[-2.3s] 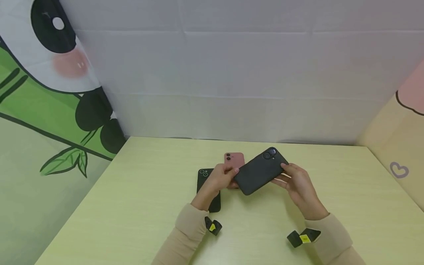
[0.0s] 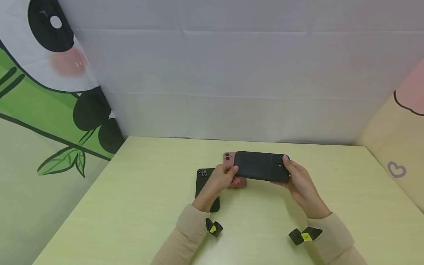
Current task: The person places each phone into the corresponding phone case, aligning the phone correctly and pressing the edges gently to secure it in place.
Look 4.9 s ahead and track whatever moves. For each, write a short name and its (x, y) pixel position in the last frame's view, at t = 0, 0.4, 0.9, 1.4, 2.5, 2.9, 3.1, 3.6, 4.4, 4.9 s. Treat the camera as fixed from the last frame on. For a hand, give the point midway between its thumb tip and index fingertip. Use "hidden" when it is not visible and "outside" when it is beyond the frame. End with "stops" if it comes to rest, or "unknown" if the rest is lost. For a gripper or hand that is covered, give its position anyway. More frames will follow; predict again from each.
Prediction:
phone in black case: (262, 166) (261, 168) (262, 168) (261, 166) (261, 165) (256, 169) (253, 169) (251, 167) (253, 184) (255, 178)
left hand: (233, 171) (231, 171) (233, 170) (230, 170) (231, 166) (226, 160) (224, 158) (226, 157) (234, 162) (239, 168)
right hand: (272, 158) (271, 158) (273, 158) (273, 158) (274, 158) (265, 167) (263, 172) (260, 172) (254, 176) (260, 172)

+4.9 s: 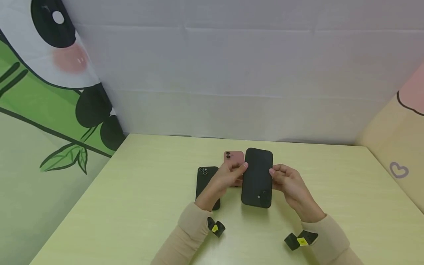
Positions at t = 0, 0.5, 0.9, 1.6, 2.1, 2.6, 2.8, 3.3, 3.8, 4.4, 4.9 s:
phone in black case: (257, 177) (263, 166) (262, 167) (262, 179) (265, 180) (267, 179) (267, 180) (267, 180) (267, 179) (259, 174) (266, 165)
left hand: (241, 167) (241, 172) (238, 171) (238, 176) (240, 178) (242, 176) (242, 176) (243, 177) (242, 175) (235, 163) (240, 161)
right hand: (262, 171) (269, 165) (268, 163) (272, 161) (273, 160) (276, 157) (276, 157) (275, 157) (273, 158) (271, 161) (278, 156)

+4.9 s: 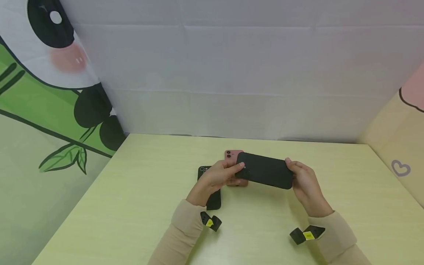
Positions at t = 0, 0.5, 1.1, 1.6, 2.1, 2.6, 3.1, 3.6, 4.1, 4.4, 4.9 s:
phone in black case: (264, 170) (266, 170) (268, 172) (269, 173) (265, 171) (256, 168) (250, 167) (251, 161) (252, 165) (260, 157) (260, 162)
left hand: (239, 165) (241, 169) (243, 172) (244, 172) (240, 166) (229, 159) (226, 151) (234, 159) (233, 158) (246, 167) (250, 176)
right hand: (277, 161) (279, 158) (283, 161) (284, 161) (282, 161) (271, 164) (262, 171) (262, 169) (258, 179) (264, 173) (265, 172)

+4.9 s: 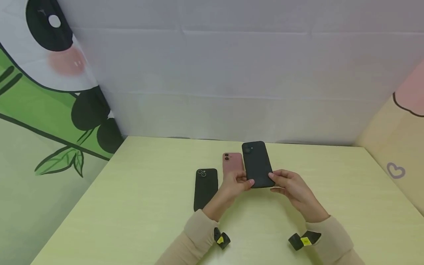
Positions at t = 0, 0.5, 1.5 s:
phone in black case: (258, 164) (266, 175) (264, 180)
left hand: (247, 178) (253, 185) (250, 194)
right hand: (262, 175) (268, 178) (269, 184)

